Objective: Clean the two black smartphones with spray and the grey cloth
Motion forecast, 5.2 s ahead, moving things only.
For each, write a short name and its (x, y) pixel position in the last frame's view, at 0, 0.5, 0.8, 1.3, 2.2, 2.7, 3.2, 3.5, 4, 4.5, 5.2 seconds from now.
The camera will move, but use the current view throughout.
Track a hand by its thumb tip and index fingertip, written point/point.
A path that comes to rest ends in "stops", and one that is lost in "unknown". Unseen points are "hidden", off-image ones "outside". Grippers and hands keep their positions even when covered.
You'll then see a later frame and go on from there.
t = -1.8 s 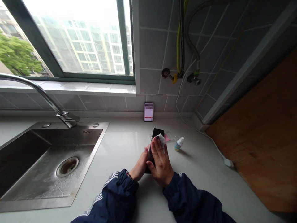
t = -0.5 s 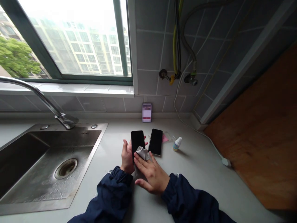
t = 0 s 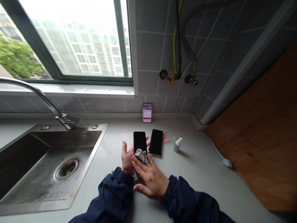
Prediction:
black smartphone with light rim: (140, 146) (145, 146) (148, 156) (148, 158) (141, 147) (141, 145) (149, 153) (149, 158) (149, 159) (147, 152) (140, 148)
grey cloth: (140, 158) (144, 154) (153, 146) (156, 143) (148, 150) (142, 158) (152, 148) (158, 143) (158, 143) (156, 143) (148, 150)
left hand: (126, 140)/(142, 136) (131, 141)/(149, 138) (140, 145)/(154, 143) (146, 148)/(153, 141) (135, 141)/(147, 138) (130, 141)/(141, 135) (140, 144)/(153, 142) (146, 148)/(157, 144) (148, 149)/(154, 141) (142, 145)/(148, 139) (135, 140)/(147, 137)
right hand: (133, 189)/(132, 162) (137, 176)/(137, 155) (144, 164)/(147, 146) (147, 159)/(151, 143) (138, 173)/(140, 152) (133, 189)/(133, 161) (141, 170)/(145, 149) (147, 162)/(151, 144) (149, 159)/(154, 142) (146, 162)/(150, 143) (148, 163)/(143, 152)

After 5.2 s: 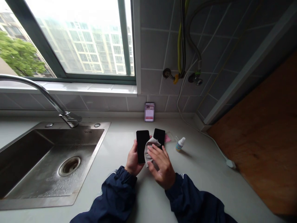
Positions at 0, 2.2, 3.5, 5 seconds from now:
black smartphone with light rim: (143, 147) (145, 147) (150, 153) (148, 151)
grey cloth: (151, 149) (165, 148) (155, 143) (149, 149)
right hand: (151, 162)/(146, 152) (180, 139)/(177, 144) (148, 162)/(153, 143) (143, 169)/(146, 148)

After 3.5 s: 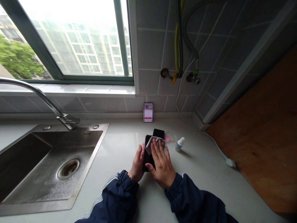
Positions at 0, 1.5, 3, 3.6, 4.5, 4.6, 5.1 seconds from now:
black smartphone with light rim: (149, 154) (148, 152) (149, 154) (143, 148) (150, 158) (151, 159) (149, 155)
grey cloth: (154, 144) (149, 150) (154, 144) (144, 147) (154, 145) (153, 145) (150, 145)
left hand: (140, 144)/(149, 139) (137, 142)/(150, 139) (146, 146)/(151, 140) (132, 141)/(143, 137) (142, 144)/(154, 141) (143, 145)/(154, 142) (141, 144)/(153, 143)
right hand: (147, 163)/(152, 144) (142, 170)/(145, 149) (147, 164)/(153, 144) (139, 181)/(137, 160) (148, 163)/(150, 145) (149, 162)/(151, 145) (148, 165)/(143, 155)

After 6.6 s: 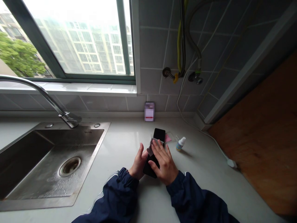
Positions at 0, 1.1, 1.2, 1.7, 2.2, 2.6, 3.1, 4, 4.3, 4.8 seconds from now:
black smartphone with light rim: (152, 160) (146, 152) (147, 153) (145, 148) (141, 149) (141, 150) (141, 150) (144, 153) (145, 154) (147, 157)
grey cloth: (154, 145) (153, 142) (154, 143) (144, 149) (146, 149) (146, 149) (147, 150) (143, 146) (144, 146) (151, 142)
left hand: (143, 143)/(158, 142) (136, 140)/(151, 138) (138, 140)/(152, 138) (133, 139)/(148, 136) (133, 140)/(145, 135) (133, 140)/(144, 135) (133, 141)/(143, 136) (134, 142)/(150, 140) (136, 142)/(150, 140) (139, 143)/(149, 140)
right hand: (150, 161)/(151, 144) (152, 160)/(148, 152) (151, 160)/(149, 148) (142, 177)/(138, 162) (146, 169)/(141, 158) (148, 169)/(141, 160) (148, 170)/(141, 162) (143, 169)/(136, 161) (144, 168)/(137, 160) (150, 156)/(147, 143)

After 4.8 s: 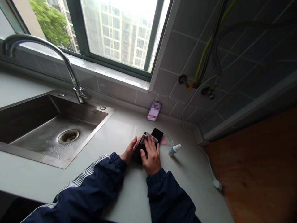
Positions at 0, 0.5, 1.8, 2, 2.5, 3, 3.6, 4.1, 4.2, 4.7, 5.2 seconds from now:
black smartphone with light rim: (140, 151) (137, 141) (140, 149) (140, 150) (139, 141) (137, 140) (131, 136) (136, 140) (137, 141) (153, 135) (163, 133)
grey cloth: (148, 139) (134, 145) (147, 138) (147, 140) (137, 143) (136, 146) (134, 163) (134, 169) stops
left hand: (137, 136)/(146, 136) (126, 130)/(142, 131) (137, 135)/(146, 136) (137, 135)/(147, 135) (128, 130)/(143, 131) (125, 130)/(142, 129) (120, 128)/(133, 126) (127, 130)/(141, 129) (128, 130)/(142, 129) (130, 130)/(143, 131) (134, 131)/(144, 132)
right hand: (143, 151)/(144, 138) (133, 161)/(128, 158) (138, 155)/(139, 140) (142, 152)/(144, 138) (132, 161)/(130, 154) (135, 157)/(132, 153) (139, 156)/(138, 156) (140, 149)/(138, 156) (140, 150)/(138, 155) (153, 144)/(149, 148) (162, 142)/(158, 145)

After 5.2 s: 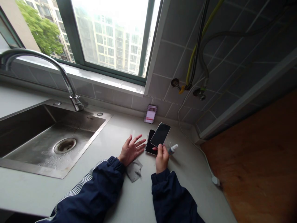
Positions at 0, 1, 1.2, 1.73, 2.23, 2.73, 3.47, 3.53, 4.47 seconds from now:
black smartphone with light rim: (160, 135) (151, 137) (149, 139) (143, 142) (138, 145) (140, 142) (152, 141) stops
black smartphone: (151, 143) (151, 150) (157, 143) (153, 145) (149, 144) (131, 145) (134, 140) stops
left hand: (132, 135)/(142, 135) (140, 142)/(146, 141) (140, 142)/(146, 145) (141, 144)/(147, 150) (140, 142)/(145, 149) (131, 134)/(141, 135) (130, 134)/(138, 133) stops
right hand: (160, 144)/(156, 147) (155, 145)/(150, 150) (153, 147)/(148, 152) (149, 149)/(145, 156) (145, 152)/(142, 160) (148, 150)/(147, 159) (155, 145)/(154, 150) (155, 145)/(154, 151) unknown

